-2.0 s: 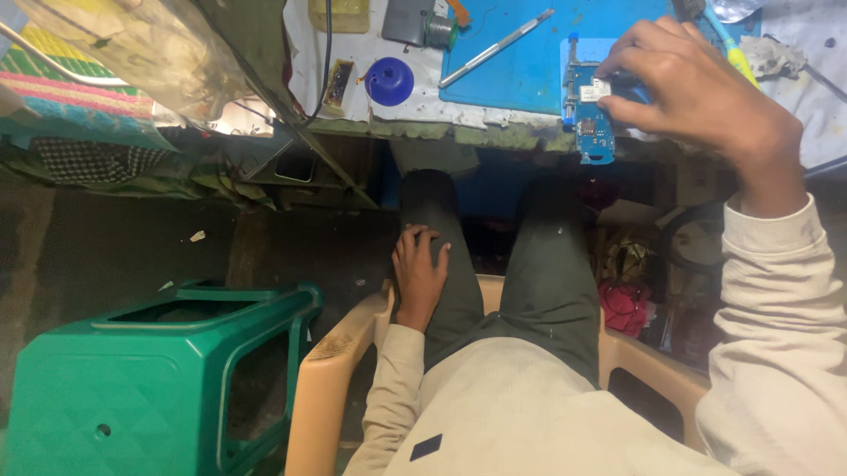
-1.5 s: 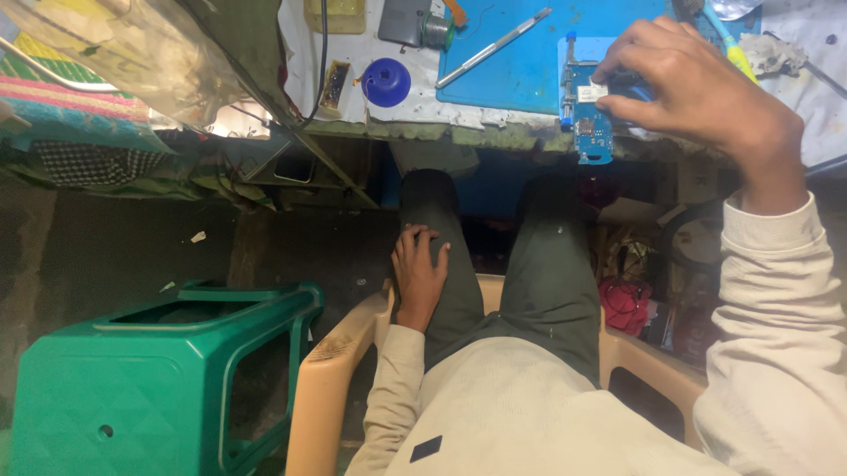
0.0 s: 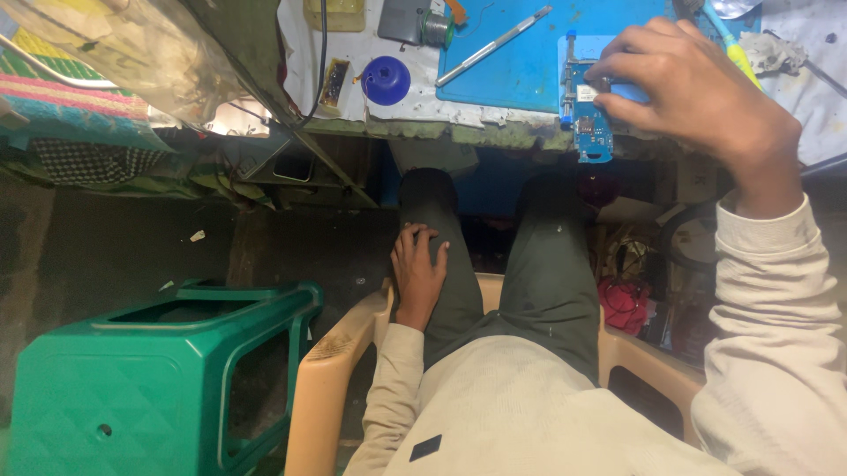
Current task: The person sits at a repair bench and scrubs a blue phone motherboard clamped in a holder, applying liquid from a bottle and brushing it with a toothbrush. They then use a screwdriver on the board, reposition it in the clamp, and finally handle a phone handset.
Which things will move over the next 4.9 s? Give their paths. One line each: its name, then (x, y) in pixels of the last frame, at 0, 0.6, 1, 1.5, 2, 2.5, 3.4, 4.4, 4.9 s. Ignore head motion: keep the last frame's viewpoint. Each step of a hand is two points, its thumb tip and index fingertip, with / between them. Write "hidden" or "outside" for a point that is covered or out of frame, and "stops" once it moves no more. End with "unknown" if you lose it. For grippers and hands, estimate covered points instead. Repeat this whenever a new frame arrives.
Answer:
small silver metal shield cover with white label: (589, 93) (587, 92) (584, 93) (583, 92) (590, 88) (590, 88) (572, 91) stops
left hand: (445, 244)/(435, 233) (445, 245)/(434, 234) (445, 246)/(433, 233) (445, 244)/(434, 233) (444, 244)/(433, 232) (445, 221)/(440, 212) (548, 101)/(555, 82) (557, 102)/(554, 79) (554, 96)/(547, 95)
right hand: (603, 102)/(600, 79) (605, 97)/(606, 86) (597, 102)/(600, 88) (600, 102)/(596, 89) (620, 75)/(640, 72) (702, 93)/(705, 79) (563, 264)/(566, 257) (554, 266)/(556, 258) (553, 267)/(555, 258)

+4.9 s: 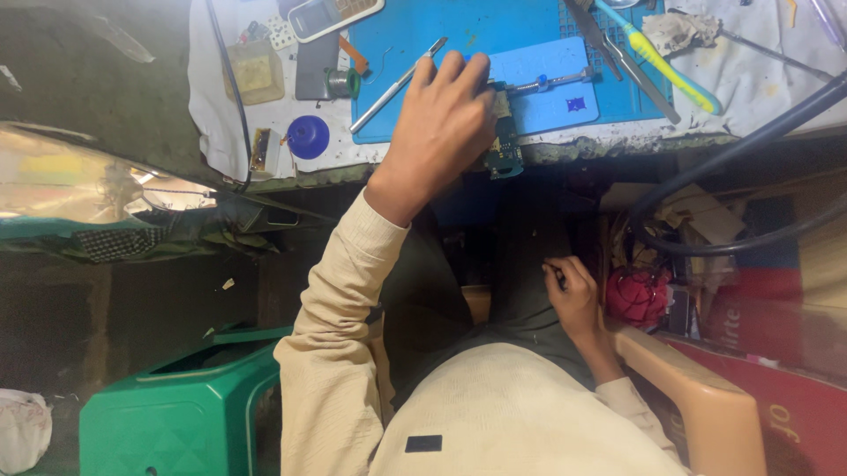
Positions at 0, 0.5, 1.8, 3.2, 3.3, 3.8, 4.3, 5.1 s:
small silver metal shield cover with white label: (500, 104) (500, 105) hidden hidden hidden (481, 92) hidden hidden
left hand: (482, 112)/(474, 112) (488, 114)/(475, 109) (481, 110)/(487, 97) (475, 86)/(475, 77) (476, 89)/(477, 80) (484, 90)/(483, 81) (479, 97)/(480, 89) (469, 101)/(472, 89)

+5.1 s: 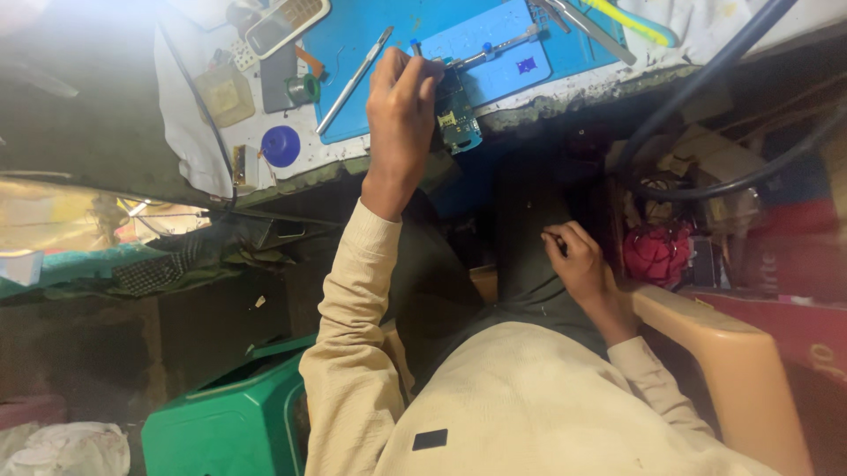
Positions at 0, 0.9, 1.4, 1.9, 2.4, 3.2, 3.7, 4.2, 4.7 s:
left hand: (433, 82)/(432, 70) (433, 80)/(434, 69) (443, 79)/(439, 73) (444, 81)/(442, 75) (443, 90)/(443, 82) (444, 88)/(438, 86) (443, 95)/(447, 83) stops

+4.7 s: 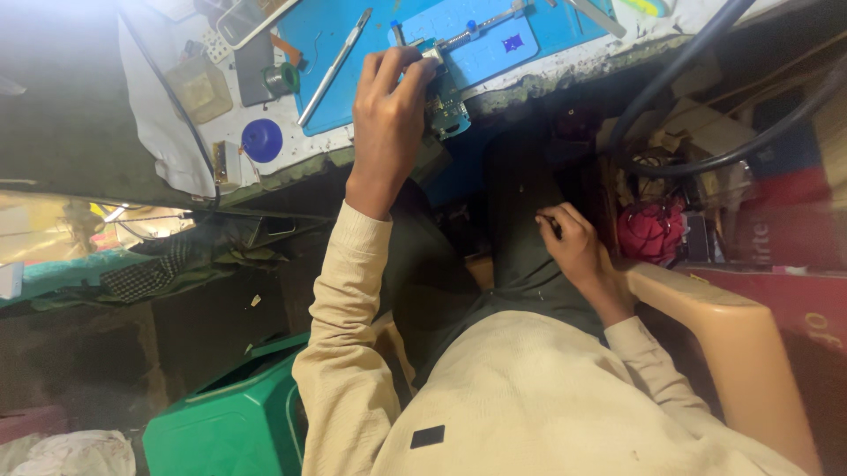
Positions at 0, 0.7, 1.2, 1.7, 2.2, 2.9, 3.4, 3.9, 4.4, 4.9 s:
small silver metal shield cover with white label: (431, 58) (431, 57) (432, 59) (435, 63) (449, 63) stops
left hand: (424, 78)/(430, 63) (426, 90)/(432, 65) (424, 99)/(434, 65) (409, 84)/(411, 61) (427, 81)/(430, 63) (438, 72)/(437, 54) (448, 79)/(433, 57) (445, 69)/(431, 56) (444, 75)/(427, 57) (442, 76)/(428, 59)
right hand: (539, 219)/(541, 212) (540, 218)/(542, 212) (541, 219)/(541, 213) (498, 97)/(496, 79) (472, 63)/(464, 47) (472, 62)/(470, 51) stops

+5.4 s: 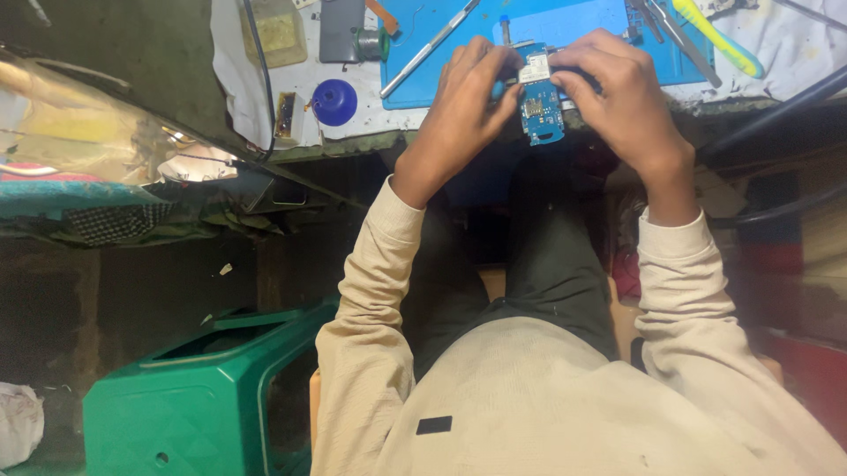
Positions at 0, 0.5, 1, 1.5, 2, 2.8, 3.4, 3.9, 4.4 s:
small silver metal shield cover with white label: (535, 69) (536, 64) (532, 63) (546, 60) (558, 60) (553, 56) (547, 55) (541, 49) (527, 56)
left hand: (518, 90)/(514, 66) (524, 79)/(516, 54) (508, 75)/(510, 44) (470, 55)/(459, 24) (478, 57)/(456, 23) (474, 57)/(454, 22) (472, 63)/(452, 27) (491, 64)/(480, 39) (513, 77)/(516, 56)
right hand: (558, 78)/(556, 63) (555, 72)/(553, 53) (538, 79)/(540, 45) (560, 72)/(562, 38) (576, 74)/(563, 48) (569, 68)/(552, 47) (560, 64)/(557, 43) (555, 68)/(545, 53) (544, 70)/(541, 54)

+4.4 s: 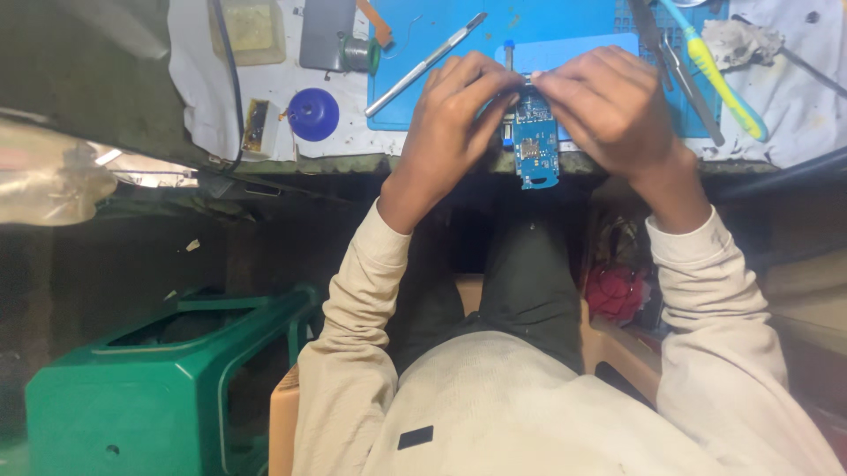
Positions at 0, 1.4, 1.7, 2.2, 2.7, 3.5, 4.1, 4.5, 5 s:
small silver metal shield cover with white label: (528, 79) (531, 104) (531, 109) (536, 108) (537, 108) (533, 108) (540, 109) (538, 100) (537, 91)
left hand: (511, 100)/(517, 79) (510, 117)/(507, 103) (515, 126)/(511, 104) (519, 130)/(509, 112) (513, 136)/(512, 114) (520, 135)/(510, 110) (494, 209)/(524, 121) (504, 177)/(525, 104) (521, 107)/(514, 89)
right hand: (544, 95)/(544, 80) (556, 116)/(553, 105) (559, 125)/(551, 113) (585, 134)/(554, 115) (564, 123)/(557, 108) (557, 119)/(557, 102) (593, 156)/(552, 127) (578, 118)/(558, 105) (566, 103)/(558, 89)

